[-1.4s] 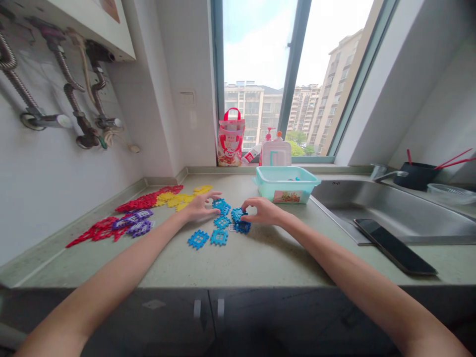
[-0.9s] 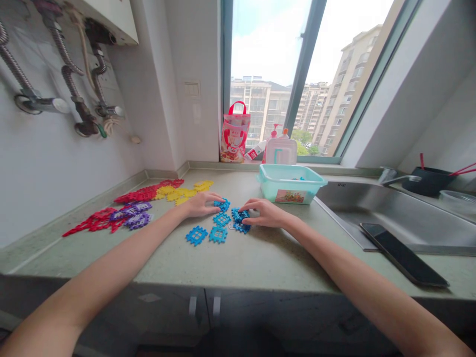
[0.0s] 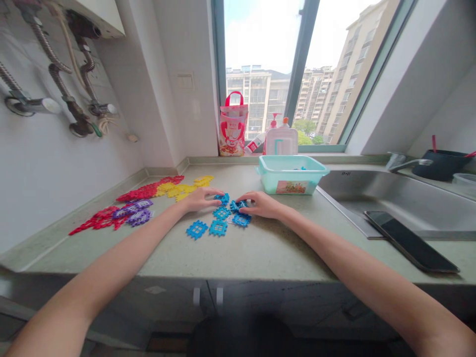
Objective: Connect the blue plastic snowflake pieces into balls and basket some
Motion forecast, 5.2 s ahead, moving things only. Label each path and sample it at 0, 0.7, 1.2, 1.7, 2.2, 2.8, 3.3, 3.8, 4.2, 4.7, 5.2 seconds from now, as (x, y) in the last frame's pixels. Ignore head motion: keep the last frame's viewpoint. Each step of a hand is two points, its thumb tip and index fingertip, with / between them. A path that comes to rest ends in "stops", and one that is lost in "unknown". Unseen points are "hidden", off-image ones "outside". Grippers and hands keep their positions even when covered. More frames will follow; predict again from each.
bunch of blue snowflake pieces: (222, 198) (220, 196) (218, 197) (222, 208) (218, 201) (194, 228) (202, 221) (235, 206) stops
bunch of blue snowflake pieces: (238, 206) (237, 205) (245, 200) (244, 214) (247, 208) (218, 222) (235, 204) (255, 190) (260, 196) (262, 180) hidden
left hand: (221, 205)/(225, 196) (220, 201)/(221, 194) (217, 202)/(217, 195) (215, 217)/(227, 197) (216, 208)/(220, 199) (186, 236)/(195, 222) (200, 234)/(205, 215) (236, 217)/(237, 201) stops
right hand: (239, 211)/(235, 205) (240, 208)/(235, 202) (244, 207)/(241, 200) (244, 223)/(239, 213) (248, 215)/(242, 206) (217, 232)/(214, 219) (235, 213)/(230, 204) (254, 196)/(251, 189) (258, 202)/(257, 194) (264, 186)/(258, 178) (306, 147)/(310, 137)

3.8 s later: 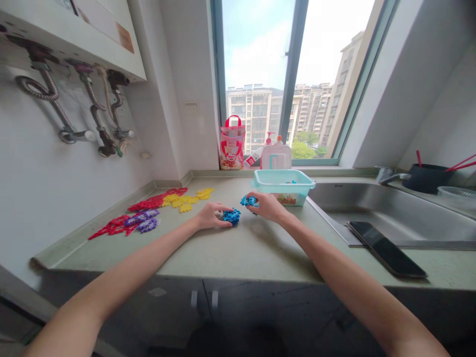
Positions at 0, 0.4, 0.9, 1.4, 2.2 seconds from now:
bunch of blue snowflake pieces: (231, 216) (231, 216) (231, 216) (232, 215) (220, 206)
bunch of blue snowflake pieces: (249, 201) (255, 207) (255, 193) hidden hidden
left hand: (232, 225)/(234, 212) (230, 225)/(234, 213) (231, 225)/(234, 213) (232, 225)/(234, 212) (221, 213)/(220, 200)
right hand: (249, 207)/(246, 201) (254, 213)/(253, 205) (258, 198)/(252, 191) (291, 165)/(295, 156) (243, 210)/(242, 211)

